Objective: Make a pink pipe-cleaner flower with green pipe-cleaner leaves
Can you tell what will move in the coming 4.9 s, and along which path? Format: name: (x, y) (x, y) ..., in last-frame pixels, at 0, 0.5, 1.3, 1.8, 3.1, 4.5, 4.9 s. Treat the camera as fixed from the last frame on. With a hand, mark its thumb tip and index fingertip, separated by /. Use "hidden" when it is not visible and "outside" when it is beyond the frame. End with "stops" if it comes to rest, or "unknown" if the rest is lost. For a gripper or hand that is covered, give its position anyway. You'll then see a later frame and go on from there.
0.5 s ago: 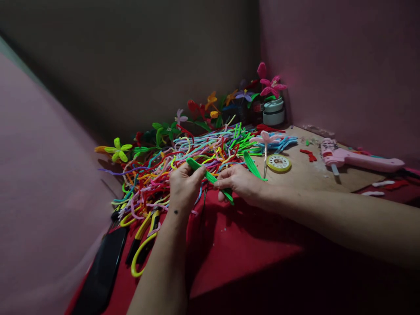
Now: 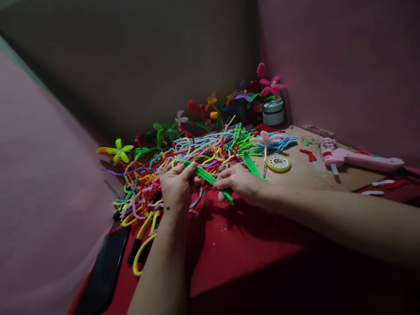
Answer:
green pipe-cleaner leaf: (209, 179) (210, 178) (213, 175) (213, 176) (216, 189) (222, 167) (219, 168)
left hand: (200, 164)/(199, 168) (199, 163)/(199, 170) (213, 166)/(208, 178) (216, 171)/(213, 179) (214, 167)/(207, 176) (228, 174)/(221, 185) (226, 174)/(217, 185)
right hand: (214, 187)/(218, 191) (215, 188)/(219, 191) (215, 184)/(219, 189) (215, 186)/(220, 190) (210, 185)/(215, 192) (218, 166)/(217, 162) (221, 151)/(224, 151)

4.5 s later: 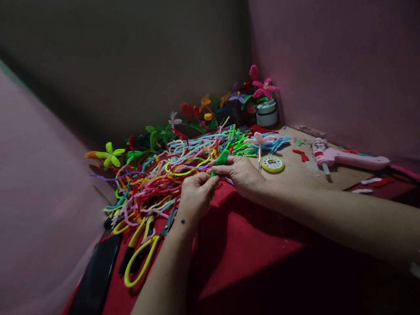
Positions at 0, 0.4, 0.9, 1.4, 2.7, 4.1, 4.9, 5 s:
green pipe-cleaner leaf: (216, 170) (213, 171) (212, 171) (211, 172) (216, 166) (217, 159) (222, 154) (221, 153)
left hand: (222, 177)/(215, 188) (220, 178)/(211, 189) (220, 178)/(218, 183) (221, 177)/(220, 182) (221, 174)/(217, 184) (214, 176)/(217, 182) (219, 180)/(218, 178) (216, 177)/(216, 178)
right hand: (211, 169)/(211, 165) (214, 154)/(217, 154) (215, 155)/(217, 155) (213, 158)/(213, 159) (215, 149)/(219, 154) (212, 157)/(217, 161) (213, 161)/(218, 165) (213, 161)/(217, 165)

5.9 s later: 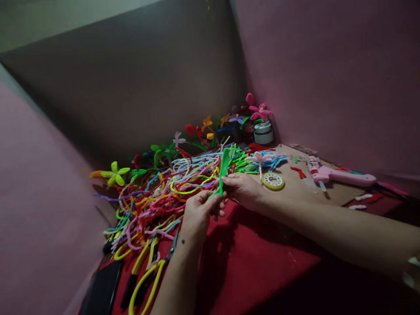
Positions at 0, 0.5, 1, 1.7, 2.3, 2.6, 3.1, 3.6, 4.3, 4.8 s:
green pipe-cleaner leaf: (223, 173) (223, 175) (219, 181) (218, 183) (210, 202) (212, 205) (210, 202) (210, 192) (209, 205) (219, 195)
left hand: (221, 194)/(223, 198) (222, 197)/(222, 208) (223, 206)/(224, 217) (225, 209)/(223, 221) (202, 186)/(201, 190) (205, 188)/(200, 195) (200, 187)/(195, 198) (217, 193)/(214, 199) (195, 190)/(193, 192) (213, 198)/(214, 203)
right hand: (220, 179)/(219, 185) (219, 192)/(217, 190) (218, 196)/(217, 196) (218, 199)/(217, 199) (215, 216)/(217, 221) (216, 221)/(218, 226) (215, 214)/(220, 222) (216, 206)/(221, 212) (218, 219)/(226, 224) (222, 210)/(228, 221)

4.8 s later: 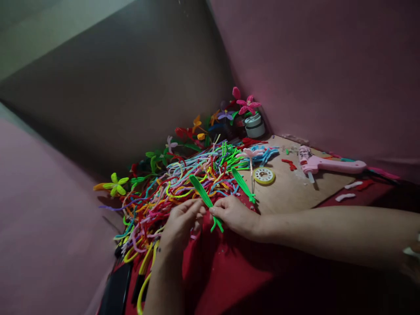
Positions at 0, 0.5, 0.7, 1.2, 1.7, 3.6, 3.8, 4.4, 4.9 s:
green pipe-cleaner leaf: (205, 199) (222, 173) (238, 183) stops
pair of long green pipe cleaners: hidden hidden hidden hidden hidden hidden (222, 148) (222, 148) (111, 14)
left hand: (202, 201)/(205, 205) (227, 177)/(222, 186) (231, 176)/(228, 187) unknown
right hand: (212, 211)/(218, 222) (208, 257)/(220, 263) (208, 256)/(214, 262) (198, 204)/(207, 217) (234, 146)/(233, 143) (225, 148)/(228, 146) (228, 145)/(229, 146) (229, 134)/(227, 135) outside

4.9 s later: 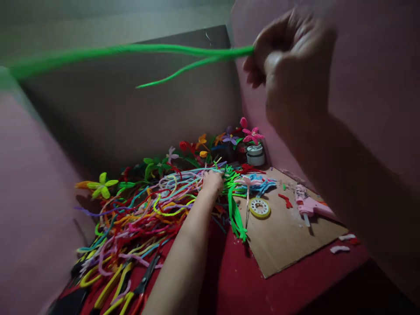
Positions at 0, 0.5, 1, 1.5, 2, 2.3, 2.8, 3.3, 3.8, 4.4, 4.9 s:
pair of long green pipe cleaners: (164, 54) (153, 225) (152, 211) (170, 213) (186, 215) (195, 215) (197, 216) (173, 214) (192, 209) (206, 210) (200, 217)
left hand: (224, 179)/(224, 178) (182, 210)/(188, 203) (168, 201)/(167, 209) (178, 204)/(178, 210) (190, 209)/(188, 213) (196, 212)/(193, 212) (197, 214)/(198, 211) (169, 210)/(170, 207) (187, 211)/(189, 207) (211, 222)/(210, 214) (195, 215)/(194, 203)
right hand: (265, 57)/(250, 54) (210, 198)/(212, 198) (209, 193)/(214, 194) (201, 212)/(202, 197) (206, 199)/(205, 202) (201, 209)/(202, 206) (206, 207)/(208, 207) (214, 196)/(214, 197) (209, 199)/(209, 195) (211, 206)/(208, 205) (203, 214)/(198, 213)

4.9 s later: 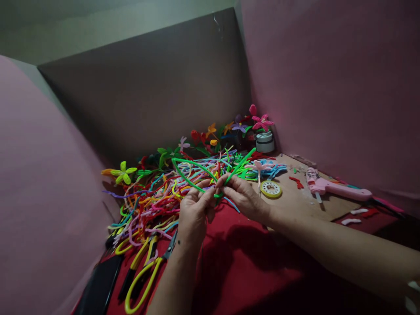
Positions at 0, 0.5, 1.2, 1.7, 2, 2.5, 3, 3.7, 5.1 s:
pair of long green pipe cleaners: (219, 192) (213, 187) (224, 189) (220, 200) (220, 202) (220, 198) (224, 193) (221, 183) (225, 187)
left hand: (215, 188)/(211, 181) (211, 178)/(211, 185) (205, 171)/(207, 173) (190, 182)/(194, 181) (193, 181)/(197, 182) (188, 179)/(195, 185) (192, 181)/(197, 186) (195, 185)/(199, 187) (200, 179)/(203, 182)
right hand: (221, 189)/(217, 188) (219, 192)/(216, 186) (223, 187)/(224, 185) (220, 200)/(221, 197) (220, 204)/(221, 199) (220, 194)/(220, 194) (227, 182)/(224, 179) (226, 179)/(223, 171) (226, 176)/(220, 177)

